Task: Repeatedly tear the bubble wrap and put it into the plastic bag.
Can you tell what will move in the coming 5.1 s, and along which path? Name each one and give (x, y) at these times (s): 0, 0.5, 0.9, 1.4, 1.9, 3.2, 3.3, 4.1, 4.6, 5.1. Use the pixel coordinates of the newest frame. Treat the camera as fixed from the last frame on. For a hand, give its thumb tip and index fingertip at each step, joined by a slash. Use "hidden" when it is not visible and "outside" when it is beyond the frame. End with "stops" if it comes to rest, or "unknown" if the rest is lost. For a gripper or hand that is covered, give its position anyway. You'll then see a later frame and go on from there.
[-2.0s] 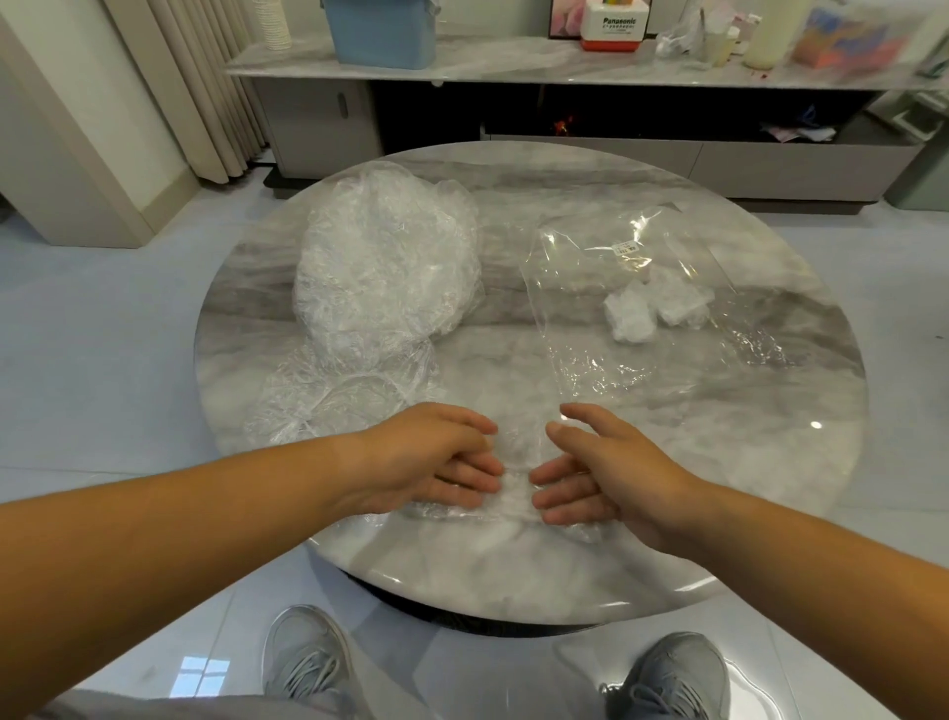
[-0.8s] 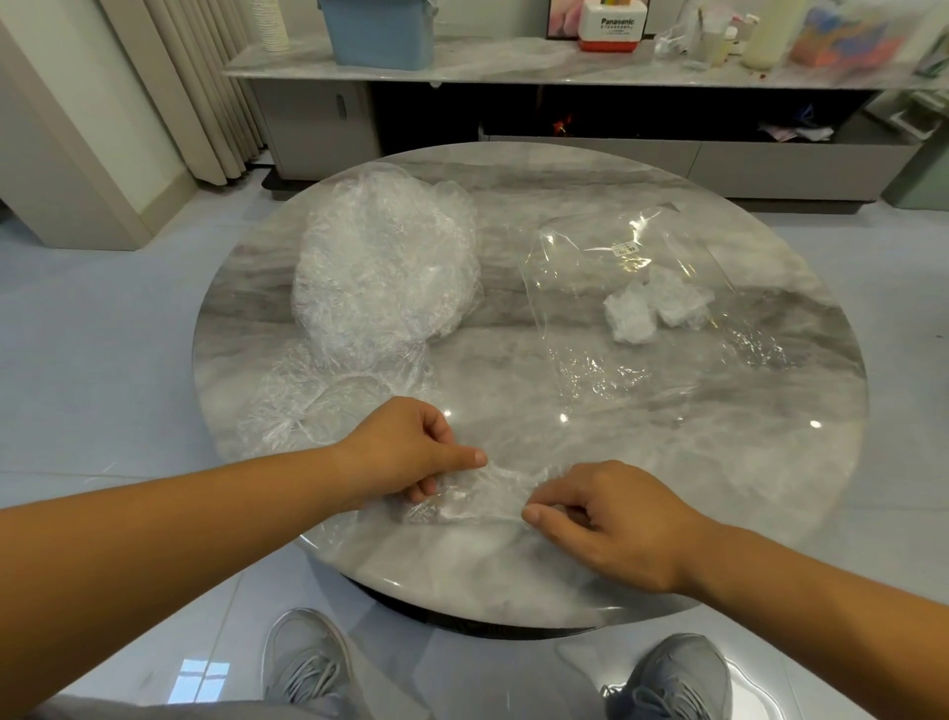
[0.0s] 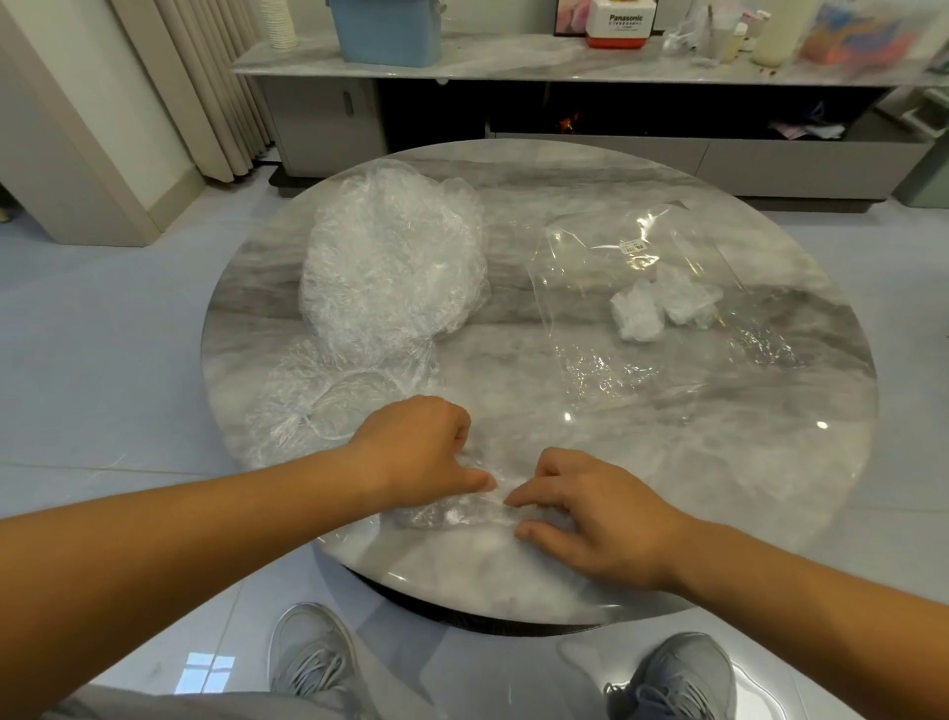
clear crinkled plastic wrap: (482, 505) (482, 491) (536, 480) (548, 482) (519, 477) (613, 396) (638, 377) (764, 347) (753, 367) (721, 308)
transparent plastic bag: (648, 303) (648, 303) (648, 303) (648, 303) (648, 303) (648, 303) (648, 303) (657, 289) (668, 287) (686, 286)
left hand: (494, 477)/(450, 451) (482, 454)/(463, 469) (490, 423)/(506, 448) (494, 406)/(519, 436) (503, 419)/(515, 421) (568, 392)/(546, 394) (581, 378)/(564, 383) (627, 413)/(615, 387) (626, 401)/(607, 338) (654, 422)/(633, 350)
right hand: (512, 526)/(495, 500) (515, 530)/(503, 491) (555, 510)/(536, 489) (558, 445)/(578, 453) (535, 468)/(503, 444) (586, 387)/(604, 388) (604, 395)/(621, 377) (729, 320)/(673, 369) (702, 353)/(674, 396) (729, 283)/(649, 345)

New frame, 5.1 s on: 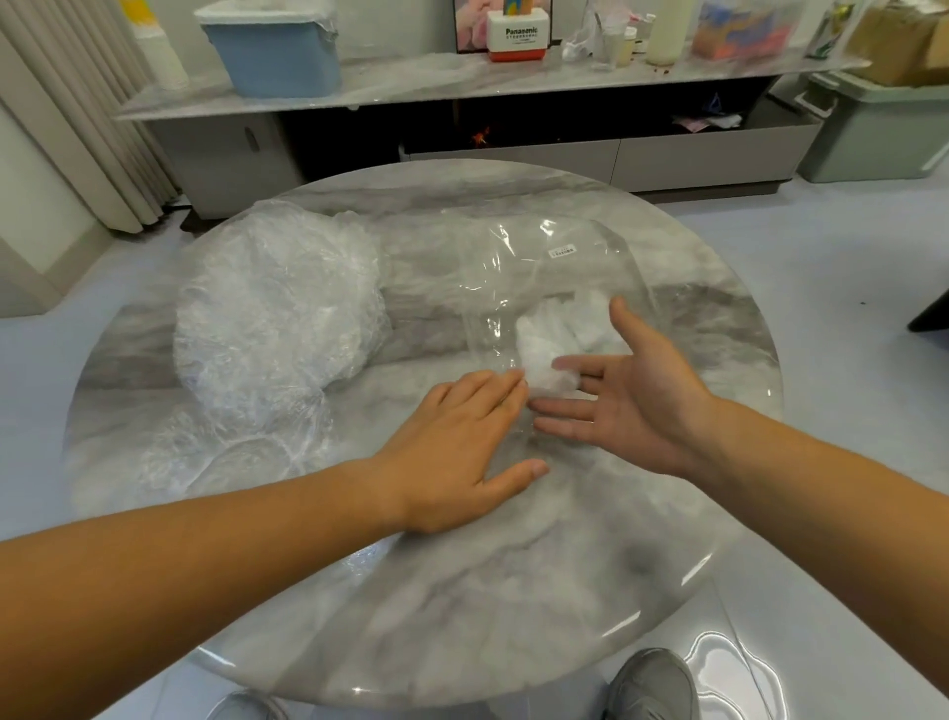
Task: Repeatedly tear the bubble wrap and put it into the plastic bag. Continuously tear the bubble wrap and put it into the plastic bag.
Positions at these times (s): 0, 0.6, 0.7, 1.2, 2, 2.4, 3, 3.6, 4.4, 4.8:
clear crinkled plastic wrap: (549, 353) (526, 370) (532, 364) (526, 335) stops
clear crinkled plastic wrap: (237, 450) (237, 450) (237, 450) (237, 450) (237, 450) (248, 479) (420, 474) (412, 468) (426, 481) (431, 479)
transparent plastic bag: (564, 309) (552, 321) (550, 325) (533, 323) (493, 358) stops
left hand: (541, 461)/(527, 378) (540, 493)/(540, 408) (540, 500)/(543, 413) (524, 492)/(522, 407) (442, 504)/(454, 433) (301, 582)/(301, 570) (378, 587)/(392, 567) (357, 608)/(390, 559) (372, 503)/(356, 495) (379, 514)/(357, 390)
right hand: (604, 300)/(545, 369) (588, 312)/(525, 381) (600, 304)/(534, 362) (582, 332)/(557, 383) (528, 382)/(515, 443) (344, 471)/(336, 500) (470, 439)/(476, 475) (425, 587)/(465, 605) (444, 499)/(456, 479) (444, 490)/(451, 428)

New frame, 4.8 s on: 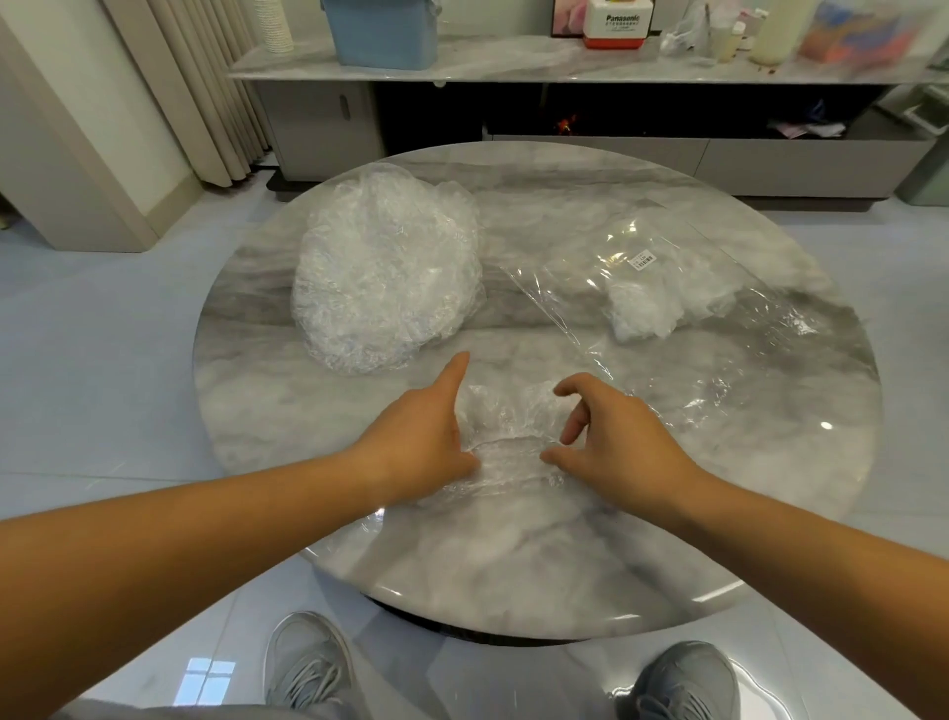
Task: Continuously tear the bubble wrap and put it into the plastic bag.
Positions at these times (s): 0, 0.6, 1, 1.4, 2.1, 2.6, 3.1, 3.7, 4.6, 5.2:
clear crinkled plastic wrap: (509, 444) (501, 460) (505, 469) (489, 457) (451, 473) (453, 470) (484, 465) (505, 473) (547, 495) (497, 468)
left hand: (477, 462)/(466, 346) (487, 421)/(483, 440) (479, 410)/(478, 441) (465, 426)/(441, 431) (473, 456)/(429, 420) (444, 445)/(428, 453) (468, 427)/(470, 440) (490, 413)/(504, 452) (523, 424)/(527, 447) (538, 432)/(520, 436)
right hand: (541, 448)/(551, 393) (557, 374)/(553, 377) (561, 379)/(547, 443) (551, 426)/(545, 478) (489, 498)/(477, 470) (493, 535)/(466, 486) (491, 539)/(464, 487) (526, 523)/(517, 509) (569, 496)/(610, 498) (543, 422)/(496, 460)

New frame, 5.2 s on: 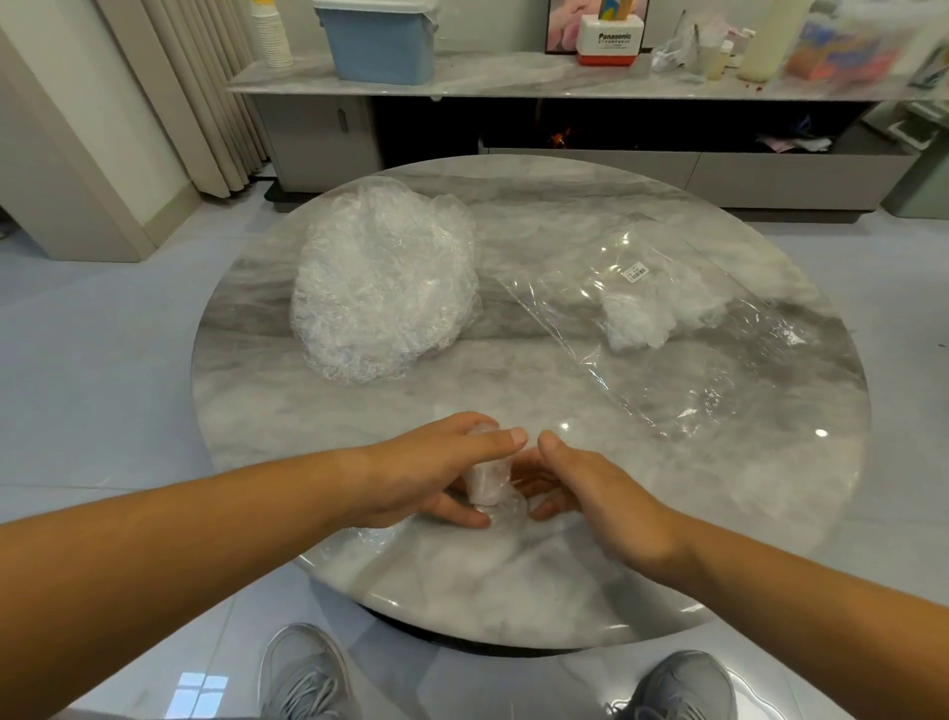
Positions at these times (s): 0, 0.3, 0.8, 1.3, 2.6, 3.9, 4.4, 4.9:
clear crinkled plastic wrap: (494, 478) (479, 485) (505, 443) (591, 363) (730, 367) (639, 364) stops
transparent plastic bag: (657, 325) (657, 325) (657, 325) (657, 325) (680, 313) (658, 321) (666, 349) (669, 349)
left hand: (534, 442)/(517, 446) (496, 455)/(470, 422) (507, 438)/(500, 432) (591, 347)/(584, 366) (729, 467)/(685, 398) (652, 492)/(674, 419) (561, 414)/(542, 365) (392, 339)/(381, 332)
right hand: (539, 432)/(493, 470) (497, 524)/(481, 517) (535, 444)/(519, 444) (675, 330)/(629, 357) (822, 342)/(756, 371) (725, 334)/(678, 367) (649, 347)/(630, 394) (487, 342)/(501, 377)

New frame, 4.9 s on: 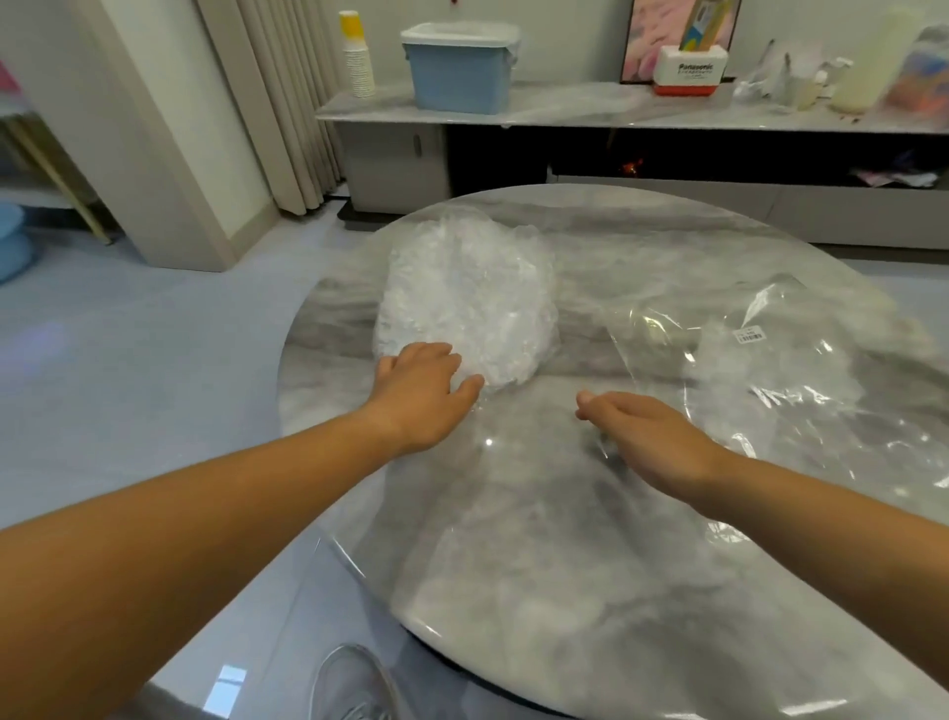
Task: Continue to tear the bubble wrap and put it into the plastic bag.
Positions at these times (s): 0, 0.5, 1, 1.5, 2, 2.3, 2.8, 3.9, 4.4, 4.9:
clear crinkled plastic wrap: hidden hidden (454, 335) (576, 500) (594, 500) (592, 500) (581, 521) (561, 542) (568, 532) (542, 543)
left hand: (478, 373)/(462, 364) (484, 365)/(468, 371) (495, 354)/(471, 322) (568, 640)/(585, 561) (560, 593)/(561, 583) (568, 552)/(570, 557) (567, 521)/(544, 508) (564, 457)/(545, 479) (556, 527)/(517, 462) (553, 524)/(514, 493)
right hand: (582, 387)/(587, 421) (591, 410)/(602, 446) (605, 405)/(611, 438) (617, 566)/(589, 524) (614, 613)/(599, 565) (606, 603)/(603, 563) (605, 519)/(621, 537) (613, 521)/(619, 555) (613, 549)/(636, 588) (588, 589)/(572, 541)

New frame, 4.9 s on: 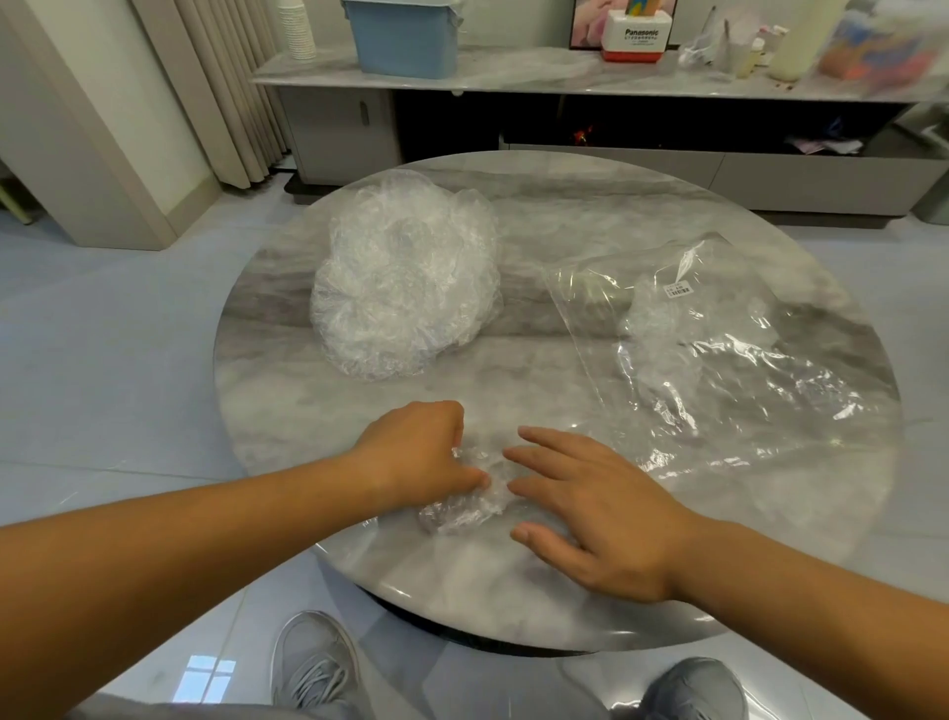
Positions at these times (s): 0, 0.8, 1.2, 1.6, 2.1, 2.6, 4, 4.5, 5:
clear crinkled plastic wrap: (477, 490) (469, 486) (501, 478) (544, 486) (547, 487) (507, 479) (614, 449) (743, 404) (753, 459)
transparent plastic bag: (697, 353) (697, 353) (697, 353) (697, 353) (697, 353) (697, 353) (697, 353) (698, 341) (710, 335)
left hand: (490, 473)/(451, 445) (475, 458)/(454, 455) (494, 421)/(494, 441) (494, 430)/(514, 449) (532, 441)/(525, 459) (515, 416)/(519, 444) (615, 420)/(600, 421) (708, 485)/(687, 472) (715, 512)/(700, 415)
right hand: (516, 525)/(508, 487) (512, 553)/(494, 501) (511, 556)/(483, 502) (559, 442)/(582, 439) (569, 469)/(605, 473) (513, 484)/(497, 461) (633, 452)/(624, 452) (793, 368)/(748, 401) (796, 385)/(743, 448)

